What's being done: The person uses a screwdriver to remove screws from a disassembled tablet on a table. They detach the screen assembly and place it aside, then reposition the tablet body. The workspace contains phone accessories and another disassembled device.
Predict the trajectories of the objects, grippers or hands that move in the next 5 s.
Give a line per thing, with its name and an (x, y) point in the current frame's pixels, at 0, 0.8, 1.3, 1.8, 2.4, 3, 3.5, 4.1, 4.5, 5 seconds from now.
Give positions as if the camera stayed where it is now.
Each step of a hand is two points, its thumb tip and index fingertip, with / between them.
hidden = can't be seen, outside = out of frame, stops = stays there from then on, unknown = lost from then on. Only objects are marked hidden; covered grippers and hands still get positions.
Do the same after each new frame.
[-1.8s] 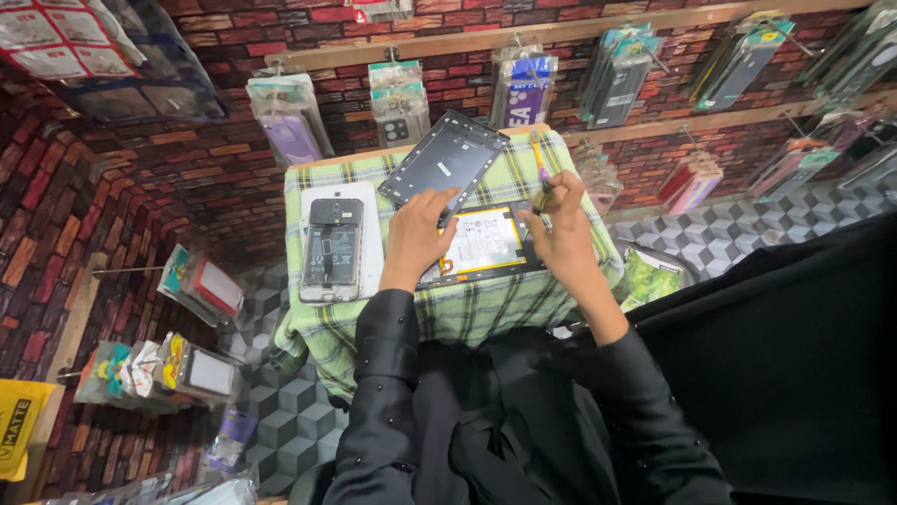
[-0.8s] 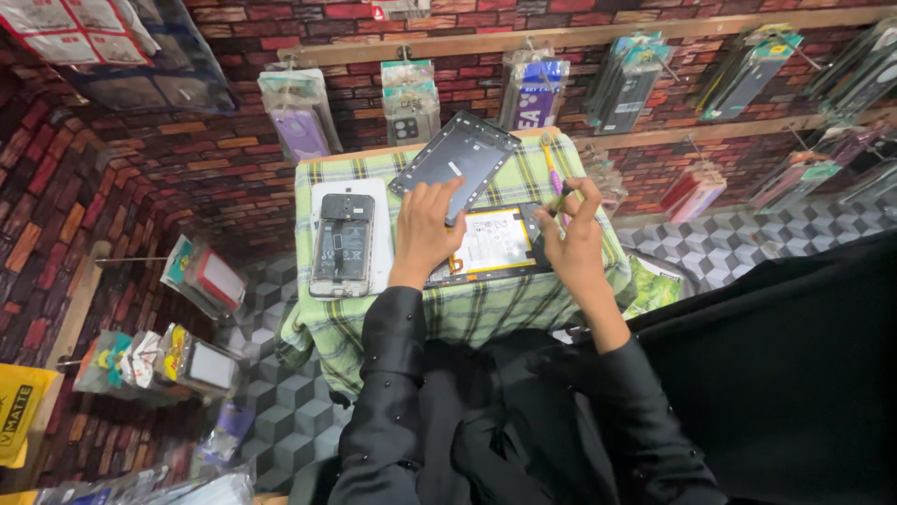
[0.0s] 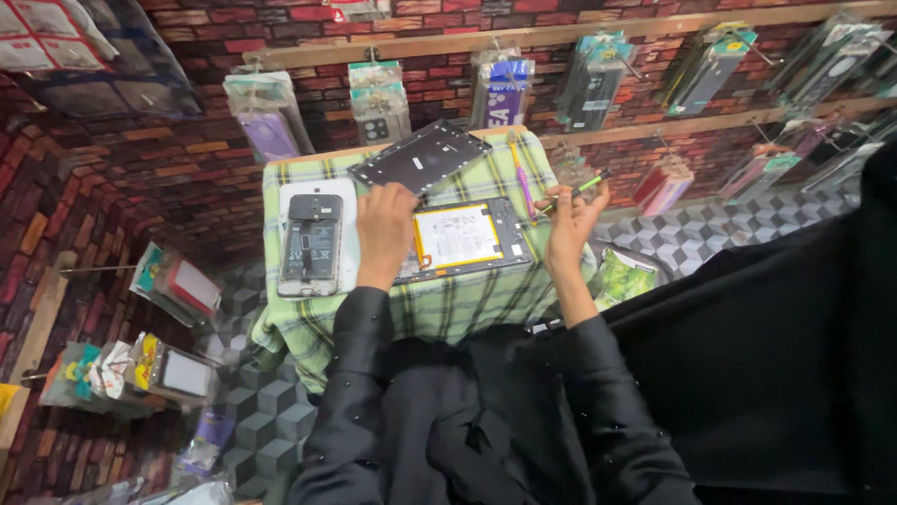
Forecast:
grey tablet back cover: (422, 159) (461, 230) (463, 239) (458, 241) (448, 239) (445, 245) (445, 272) (463, 296) (454, 283) (446, 251)
tablet body with exposed battery: (457, 238) (457, 238) hidden hidden hidden hidden hidden hidden hidden (431, 306)
green screwdriver: (573, 192) (556, 180) (541, 176) (531, 179) (493, 213) (472, 258) (468, 300) (481, 338) (478, 336) (493, 264)
dark disassembled phone: (311, 245) (311, 245) (311, 245) (311, 245) (311, 245) (308, 247) (309, 247) (319, 248) (320, 247) (337, 250)
left hand: (413, 204)/(415, 203) (396, 201)/(393, 204) (401, 204)/(399, 205) (449, 287)/(432, 221) (439, 274)/(419, 228) (369, 294)/(305, 237) (357, 284)/(306, 234) (360, 285)/(315, 236) (364, 284)/(318, 234) (412, 309)/(415, 259)
right hand: (566, 192)/(597, 176) (547, 189)/(568, 167) (530, 193)/(545, 168) (526, 200)/(534, 171) (482, 239)/(493, 202) (510, 278)/(460, 237) (499, 324)/(479, 284) (515, 365)/(493, 316) (512, 343)/(482, 299) (500, 286)/(487, 250)

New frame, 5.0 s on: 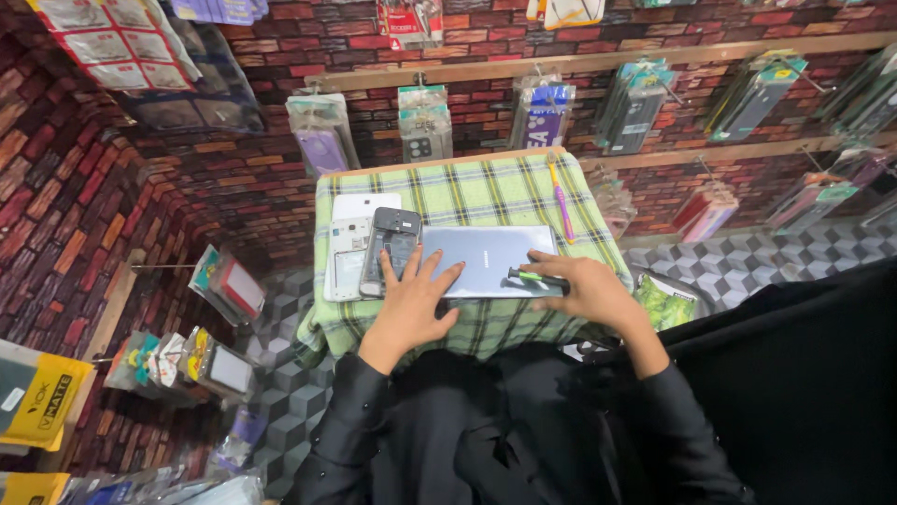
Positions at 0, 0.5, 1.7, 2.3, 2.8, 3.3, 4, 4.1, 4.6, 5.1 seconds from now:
grey tablet back cover: (488, 261) (489, 267) (490, 257) (475, 209) stops
tablet body with exposed battery: (491, 295) (497, 269) stops
green screwdriver: (533, 276) (577, 182) (579, 193) (590, 220) (594, 235) (594, 224) (596, 237) (595, 242) (599, 234) (605, 219)
left hand: (452, 314)/(458, 268) (471, 313)/(468, 266) (441, 291)/(455, 264) (438, 270)/(438, 245) stops
right hand: (539, 298)/(528, 262) (567, 181)/(553, 186) (569, 188)/(564, 190) (593, 216)/(590, 207) (579, 237)/(605, 208) (580, 225)/(618, 201) (587, 241)/(618, 208) (587, 245)/(617, 211) (591, 235)/(626, 206) (594, 219)/(635, 204)

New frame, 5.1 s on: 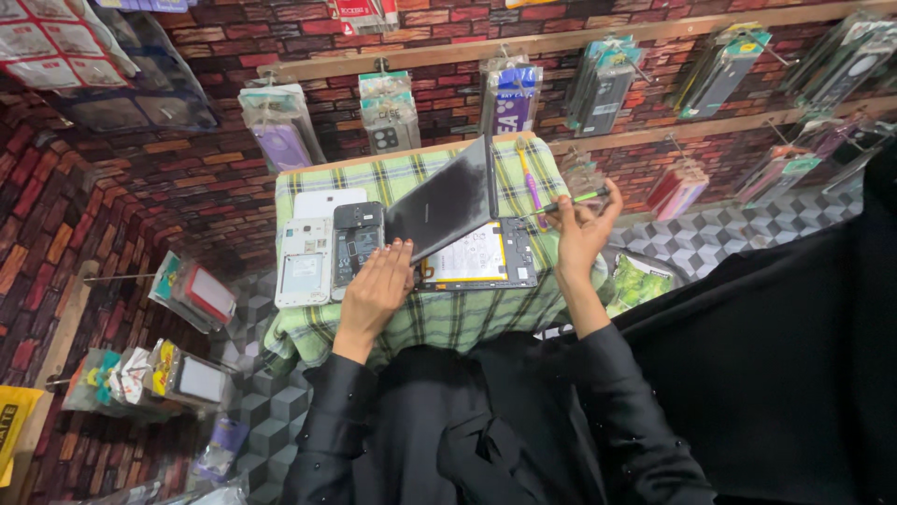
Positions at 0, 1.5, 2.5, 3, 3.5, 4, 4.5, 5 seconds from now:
green screwdriver: (575, 199) (559, 196) (558, 197) (558, 199) (558, 197) (556, 196) (547, 192) (532, 177)
right hand: (563, 199)/(604, 182) (544, 200)/(584, 177) (548, 199)/(588, 178) (548, 201)/(588, 178) (547, 200)/(589, 178) (547, 200)/(589, 174) (540, 198)/(578, 163) (520, 191)/(544, 155)

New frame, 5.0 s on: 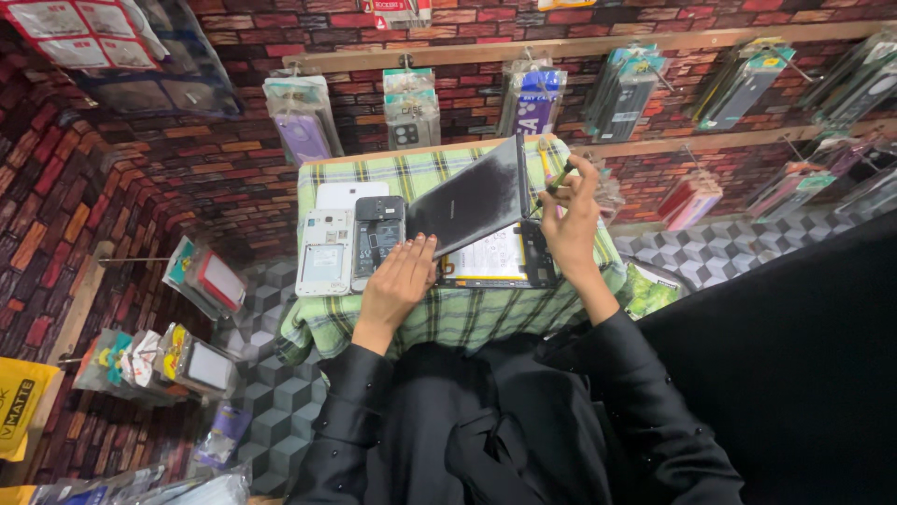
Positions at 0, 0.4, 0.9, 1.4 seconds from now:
green screwdriver: (558, 180) (547, 170) (548, 163) (541, 181)
right hand: (545, 193)/(572, 158) (536, 199)/(553, 157) stops

